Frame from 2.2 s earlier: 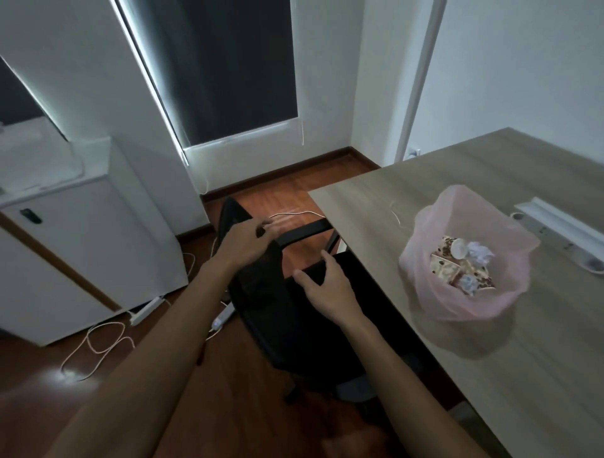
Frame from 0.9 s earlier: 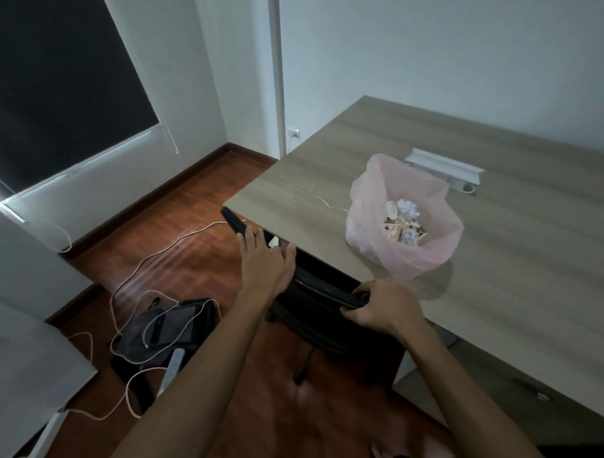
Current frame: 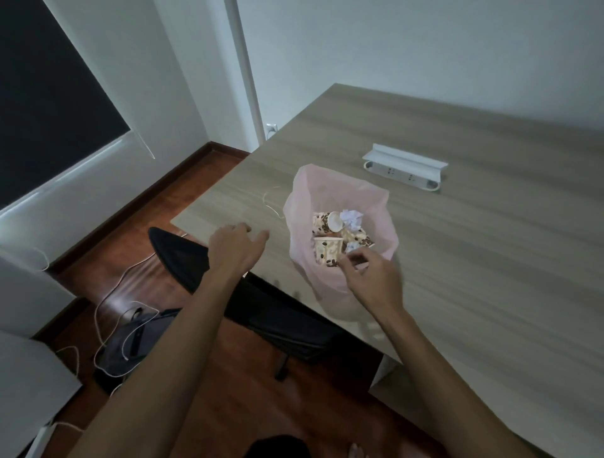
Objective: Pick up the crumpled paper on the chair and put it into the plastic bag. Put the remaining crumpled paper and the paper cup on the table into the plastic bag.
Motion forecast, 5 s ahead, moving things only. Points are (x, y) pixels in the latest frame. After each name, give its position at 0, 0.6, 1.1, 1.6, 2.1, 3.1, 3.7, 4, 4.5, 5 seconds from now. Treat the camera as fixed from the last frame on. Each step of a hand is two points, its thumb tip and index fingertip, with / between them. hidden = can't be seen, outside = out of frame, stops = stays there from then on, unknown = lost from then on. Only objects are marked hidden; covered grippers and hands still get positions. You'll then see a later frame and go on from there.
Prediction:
pink plastic bag: (340, 231) (352, 234) (531, 277) outside outside outside outside outside outside outside
left hand: (266, 228)/(248, 230) (320, 195)/(313, 198) (494, 215)/(488, 214) outside outside outside outside outside outside outside
right hand: (340, 255)/(346, 260) (423, 243)/(424, 249) outside outside outside outside outside outside outside outside

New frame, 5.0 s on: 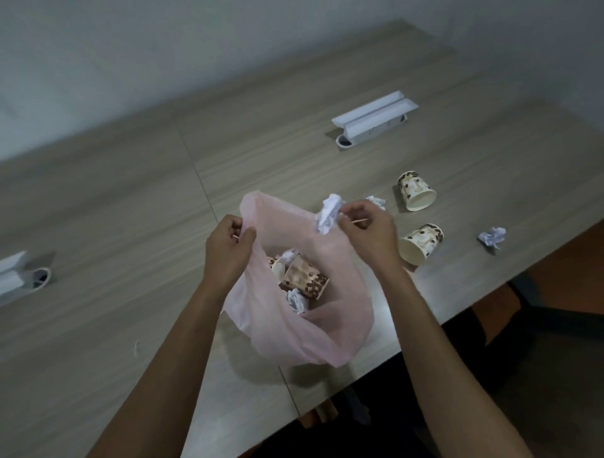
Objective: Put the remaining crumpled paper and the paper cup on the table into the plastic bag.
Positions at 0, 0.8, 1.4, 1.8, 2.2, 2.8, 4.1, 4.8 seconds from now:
pink plastic bag: (300, 281) (299, 249) (343, 252) (348, 251) (346, 252) (316, 239) (327, 239) (341, 238)
coffee-patterned paper cup: (421, 244) (421, 244) (426, 240) (450, 214) (318, 227) (296, 222) hidden hidden
crumpled white paper: (377, 202) (377, 202) (377, 202) (377, 202) (377, 202) (377, 202) (333, 241) (350, 243)
left hand: (250, 229)/(248, 234) (223, 216)/(216, 214) (278, 216)/(276, 216) (289, 217)/(286, 220) (286, 208)/(288, 211) (238, 195)/(237, 195) (293, 195)/(296, 196) (306, 194)/(310, 193)
right hand: (340, 220)/(340, 212) (376, 215)/(382, 220) (418, 231)/(442, 250) (438, 222)/(454, 229) (319, 233)/(337, 215) (403, 204)/(404, 203) (336, 209)/(339, 206) (395, 196)/(413, 184)

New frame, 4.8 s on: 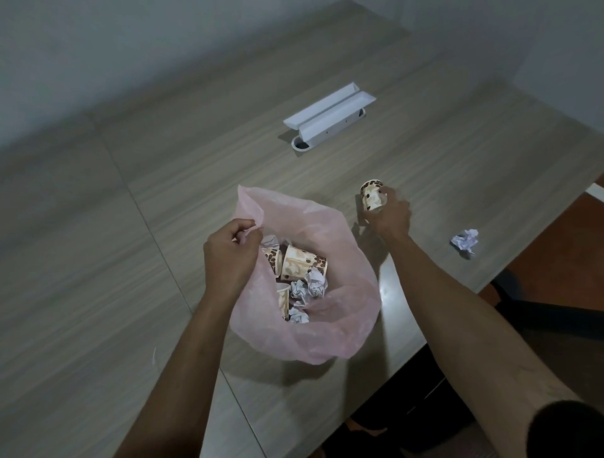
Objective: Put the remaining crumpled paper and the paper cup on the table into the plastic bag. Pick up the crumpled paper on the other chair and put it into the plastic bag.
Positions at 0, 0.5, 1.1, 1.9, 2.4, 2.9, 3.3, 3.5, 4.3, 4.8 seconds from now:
pink plastic bag: (304, 277) (290, 279) (309, 280) (308, 285) (293, 286) (264, 276) (283, 279) (298, 286) (311, 293) (311, 293)
coffee-patterned paper cup: (374, 196) (281, 236) (287, 243) stops
crumpled white paper: (464, 241) (464, 241) (464, 241) (395, 253) (293, 285) hidden hidden hidden hidden hidden
black mesh office chair: (528, 378) (528, 378) (528, 378) (528, 378) (528, 378) (528, 378) (528, 378) (528, 378) (528, 378) (470, 387)
left hand: (256, 228)/(261, 226) (230, 223)/(236, 228) (265, 235)/(267, 236) (262, 243)/(264, 244) (224, 251)/(229, 255) (164, 255)/(161, 255) (163, 262)/(160, 263) (188, 272)/(187, 268) outside/(430, 425) outside
right hand: (362, 207)/(380, 191) (276, 256)/(292, 217) (403, 221)/(415, 214) (387, 254)/(392, 253) (297, 277)/(300, 259) (360, 222)/(360, 224) (375, 217)/(377, 221) (393, 247)/(393, 246) outside outside

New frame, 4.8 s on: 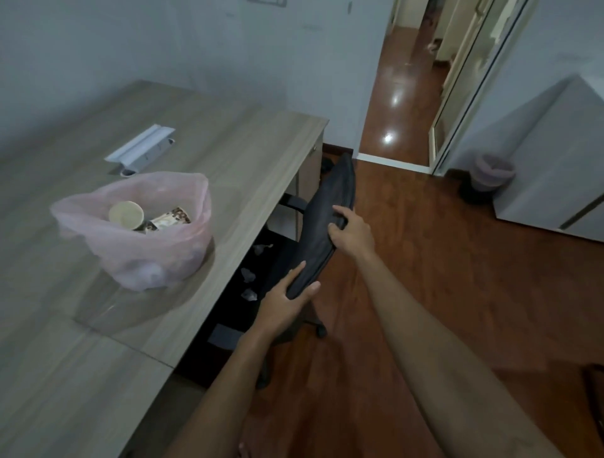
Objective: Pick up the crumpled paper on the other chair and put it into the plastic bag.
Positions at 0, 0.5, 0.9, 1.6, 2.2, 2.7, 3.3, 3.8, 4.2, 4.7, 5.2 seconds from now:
pink plastic bag: (142, 229) (142, 229) (142, 229) (142, 229) (142, 229) (155, 223) (189, 209) (204, 214) (210, 218) (215, 217) (219, 217)
black mesh office chair: (297, 264) (325, 278) (362, 293) (380, 305) stops
crumpled white paper: hidden (296, 315) (296, 315) (296, 315) (296, 315) (296, 315) (296, 315) (296, 315) (302, 304) (277, 269) (185, 190)
crumpled white paper: (248, 275) (248, 275) (248, 275) (248, 275) (248, 275) (248, 275) (248, 275) (248, 275) (248, 275) (248, 275) (297, 286)
left hand: (321, 283)/(310, 260) (403, 318)/(383, 288) (487, 349)/(448, 306) (345, 275)/(327, 265) (144, 204)/(135, 193) (104, 200)/(86, 194) (148, 187)/(129, 185) (175, 185)/(154, 169) (176, 182)/(175, 178) (181, 180)/(182, 181) (187, 174)/(188, 175)
right hand: (329, 225)/(330, 208) (392, 244)/(387, 226) (456, 260)/(454, 241) (358, 256)/(358, 239) (186, 213)/(211, 236) (192, 219)/(198, 229) (233, 195)/(237, 203) (266, 217)/(258, 232) (282, 305)/(296, 297) (275, 269)/(278, 272) (207, 196)/(202, 186)

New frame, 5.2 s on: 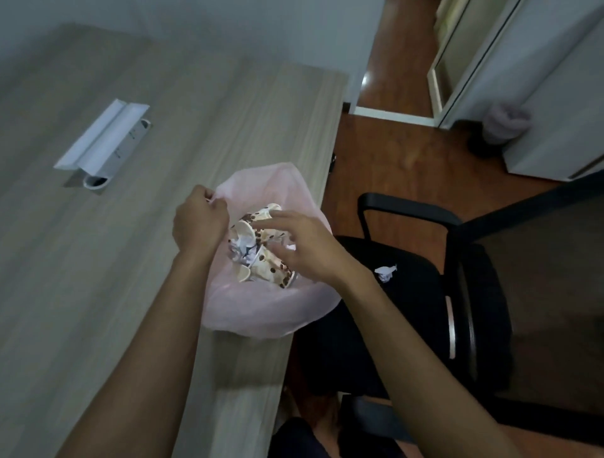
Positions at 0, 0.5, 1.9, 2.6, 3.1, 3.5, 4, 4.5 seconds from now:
pink plastic bag: (269, 253) (283, 254) (283, 260) (284, 260) (285, 264) (276, 261) (279, 254) (271, 255)
crumpled white paper: (385, 273) (385, 273) hidden (387, 269) (357, 245) (300, 175) hidden hidden
left hand: (217, 201)/(215, 200) (244, 190)/(241, 190) (239, 183)/(239, 185) (257, 177)/(258, 180) (251, 175)/(252, 179) (213, 186)/(214, 193) (218, 212)/(216, 213) (240, 209)/(235, 207)
right hand: (270, 244)/(255, 226) (362, 294)/(374, 286) (353, 183)/(348, 180) (365, 272)/(377, 260) (354, 242)/(354, 241) (289, 178)/(288, 165) (361, 202)/(357, 204) (379, 317)/(395, 310)

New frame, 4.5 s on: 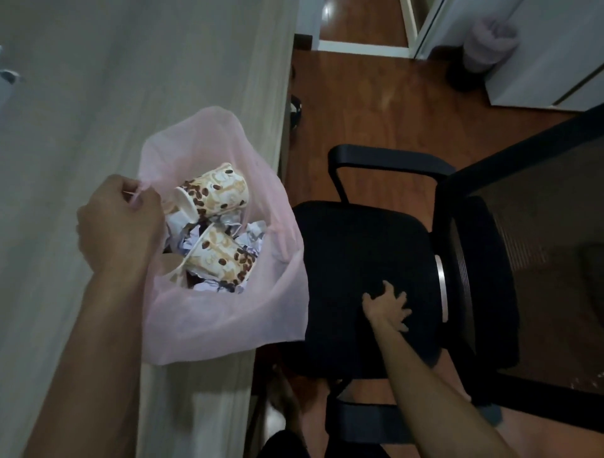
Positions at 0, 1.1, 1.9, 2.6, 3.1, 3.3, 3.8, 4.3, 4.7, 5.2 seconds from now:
pink plastic bag: (222, 241) (213, 241) (129, 261) (82, 248) stops
black mesh office chair: (439, 283) (439, 283) (439, 283) (439, 283) (439, 283) (438, 273) (435, 280) (384, 273) (358, 256) (388, 263)
left hand: (143, 191)/(141, 187) (39, 199)/(54, 203) outside (313, 102)/(237, 63) outside outside outside outside/(532, 303) (525, 401)/(426, 291) (508, 374)/(421, 277)
right hand: (365, 294)/(383, 282) (174, 208)/(183, 158) (171, 190)/(167, 184) (494, 116)/(477, 121) outside outside outside outside (504, 128)/(496, 97) (499, 117)/(497, 86)

